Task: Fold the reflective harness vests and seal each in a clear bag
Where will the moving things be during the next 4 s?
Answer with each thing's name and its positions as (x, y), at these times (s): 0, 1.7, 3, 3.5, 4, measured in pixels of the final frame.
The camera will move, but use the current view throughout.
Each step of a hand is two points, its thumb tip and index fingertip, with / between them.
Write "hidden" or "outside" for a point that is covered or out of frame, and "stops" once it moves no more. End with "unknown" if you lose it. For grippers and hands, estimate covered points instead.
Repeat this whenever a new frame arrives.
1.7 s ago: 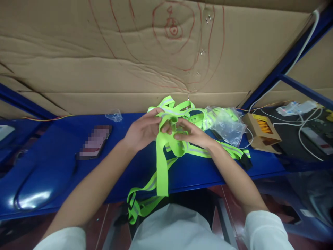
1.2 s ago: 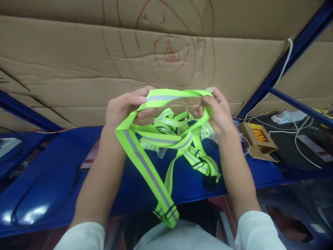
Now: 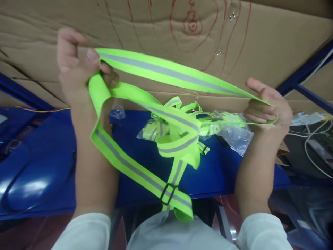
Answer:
left hand: (94, 50)/(81, 45) (132, 79)/(134, 78) (195, 127)/(193, 128) (175, 118)/(174, 110) (193, 117)/(199, 109)
right hand: (258, 88)/(239, 83) (221, 111)/(228, 93) (215, 97)/(213, 105) (298, 73)/(295, 80) unknown

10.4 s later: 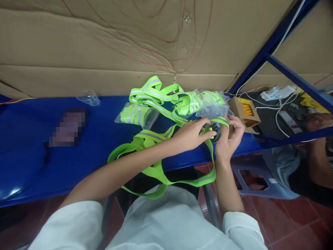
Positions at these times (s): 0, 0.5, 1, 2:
left hand: (215, 135)/(212, 128) (206, 128)/(205, 128) (207, 130)/(201, 133) (186, 121)/(190, 115)
right hand: (225, 126)/(228, 124) (229, 123)/(229, 122) (222, 126)/(220, 121) (198, 112)/(200, 110)

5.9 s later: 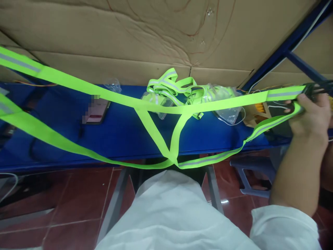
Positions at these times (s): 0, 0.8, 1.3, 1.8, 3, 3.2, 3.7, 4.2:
right hand: (291, 99)/(303, 88) (266, 60)/(273, 41) (202, 54)/(188, 19) (191, 61)/(180, 29) (183, 63)/(171, 35) (172, 61)/(170, 18) (176, 47)/(179, 43) (180, 35)/(181, 45)

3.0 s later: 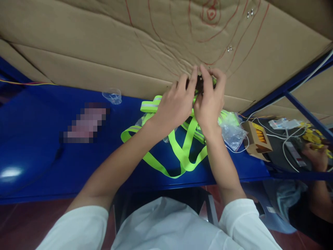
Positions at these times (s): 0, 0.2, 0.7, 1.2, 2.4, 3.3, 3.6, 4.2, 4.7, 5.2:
left hand: (191, 94)/(198, 73) (188, 90)/(200, 53) (205, 93)/(203, 35) (204, 89)/(205, 82) (198, 109)/(202, 97) unknown
right hand: (204, 94)/(199, 67) (195, 92)/(205, 55) (208, 83)/(206, 77) (215, 74)/(209, 80) (197, 98)/(203, 68) (197, 91)/(193, 96) (183, 105)/(183, 100) (192, 104)/(191, 90) (190, 110)/(194, 72) (204, 84)/(202, 87)

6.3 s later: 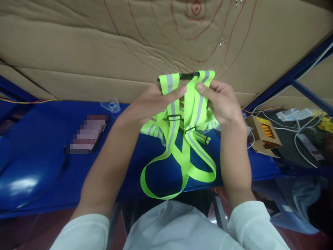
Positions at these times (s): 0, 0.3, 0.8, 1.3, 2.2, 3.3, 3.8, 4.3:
left hand: (190, 87)/(190, 90) (187, 90)/(187, 86) (192, 103)/(193, 93) (199, 118)/(198, 113) (188, 118)/(187, 107) (197, 111)/(193, 108) (197, 126)/(196, 127) (198, 123)/(198, 125)
right hand: (194, 83)/(192, 88) (181, 86)/(180, 89) (188, 94)/(186, 89) (191, 84)/(197, 107) (172, 110)/(174, 106) (172, 105)/(174, 86) (203, 79)/(197, 90) (183, 99)/(180, 96)

